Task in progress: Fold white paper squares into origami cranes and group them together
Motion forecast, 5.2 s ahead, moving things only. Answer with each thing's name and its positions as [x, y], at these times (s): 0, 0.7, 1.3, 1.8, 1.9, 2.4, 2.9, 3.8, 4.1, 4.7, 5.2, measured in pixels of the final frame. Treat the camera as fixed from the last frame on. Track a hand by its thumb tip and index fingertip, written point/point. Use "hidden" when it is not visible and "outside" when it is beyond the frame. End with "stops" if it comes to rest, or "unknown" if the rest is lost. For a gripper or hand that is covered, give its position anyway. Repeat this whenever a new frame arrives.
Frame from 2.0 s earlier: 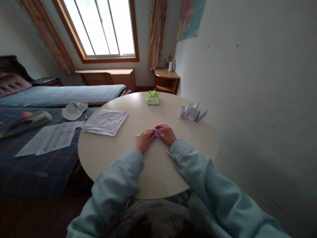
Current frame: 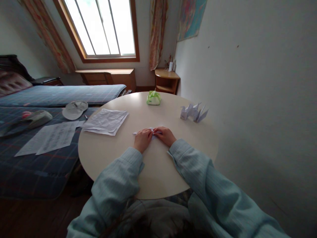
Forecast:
partly folded white paper crane: [153, 133] [154, 135] [154, 135] [153, 134] [153, 134] [147, 122] [156, 132] [151, 132] [151, 132] [153, 131] [154, 131]
left hand: [153, 133]/[154, 134] [156, 140]/[157, 130] [150, 140]/[156, 129] [150, 134]/[154, 132] [148, 133]/[153, 131] [141, 125]/[143, 121] [152, 126]/[157, 131] [153, 130]/[152, 130] [154, 131]/[153, 132] [148, 125]/[157, 129] [148, 124]/[157, 128]
right hand: [153, 134]/[153, 134] [156, 130]/[156, 131] [157, 129]/[157, 131] [154, 131]/[155, 130] [159, 125]/[159, 123] [162, 124]/[162, 123] [155, 128]/[161, 129] [154, 128]/[161, 133] [155, 129]/[157, 134] [154, 128]/[157, 129] [155, 128]/[157, 128]

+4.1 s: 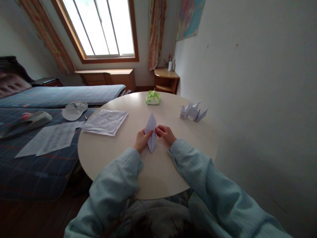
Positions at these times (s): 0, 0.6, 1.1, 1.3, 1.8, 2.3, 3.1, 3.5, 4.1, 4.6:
left hand: [153, 131]/[153, 132] [148, 125]/[157, 129] [148, 124]/[157, 128] [148, 124]/[157, 129] [154, 128]/[157, 133] [155, 129]/[156, 131] [154, 129]/[155, 130] [156, 130]/[157, 130] [155, 135]/[159, 132] [157, 138]/[160, 129]

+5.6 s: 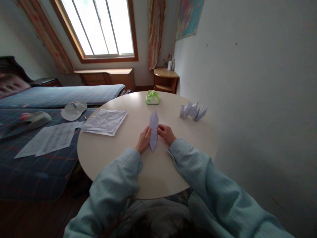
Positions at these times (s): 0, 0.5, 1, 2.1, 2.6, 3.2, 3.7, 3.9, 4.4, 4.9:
right hand: [157, 129]/[158, 133] [157, 128]/[159, 132] [157, 129]/[158, 132] [157, 128]/[158, 131] [156, 129]/[157, 132] [158, 129]/[155, 123] [155, 129]/[152, 123] [154, 130]/[152, 126] [157, 128]/[154, 128] [156, 127]/[156, 128]

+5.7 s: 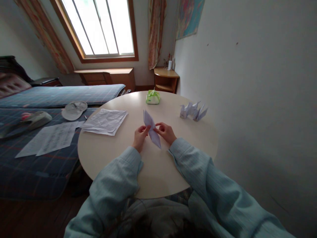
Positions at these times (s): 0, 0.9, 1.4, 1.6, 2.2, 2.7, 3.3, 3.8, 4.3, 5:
partly folded white paper crane: [152, 128] [152, 121] [153, 121] [152, 121] [153, 122] [152, 121] [153, 123] [152, 121] [152, 122] [150, 123]
left hand: [151, 126]/[149, 130] [153, 126]/[153, 127] [153, 127]/[151, 127] [153, 128]/[150, 124] [153, 129]/[150, 123] [153, 128]/[151, 127] [154, 129]/[152, 128] [154, 128]/[151, 126] [155, 130]/[151, 128] [155, 130]/[149, 128]

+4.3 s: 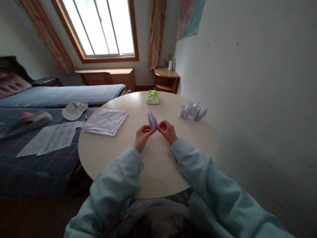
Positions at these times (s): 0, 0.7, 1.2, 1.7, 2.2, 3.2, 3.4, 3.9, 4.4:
right hand: [155, 127]/[159, 127] [153, 131]/[155, 130] [151, 134]/[154, 132] [152, 133]/[155, 131] [154, 130]/[156, 130] [153, 130]/[157, 129] [154, 129]/[158, 127] [155, 128]/[158, 128] [154, 129]/[157, 130]

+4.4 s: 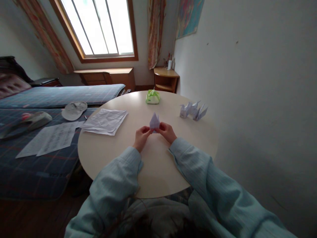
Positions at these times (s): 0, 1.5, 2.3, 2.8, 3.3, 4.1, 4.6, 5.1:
partly folded white paper crane: [155, 123] [154, 130] [155, 130] [155, 131] [154, 129] stops
left hand: [154, 129]/[152, 131] [153, 127]/[152, 130] [153, 128]/[153, 129] [154, 129]/[154, 130] [153, 128]/[153, 128] [153, 128]/[151, 124] [149, 124]/[148, 125] [148, 126]/[147, 126]

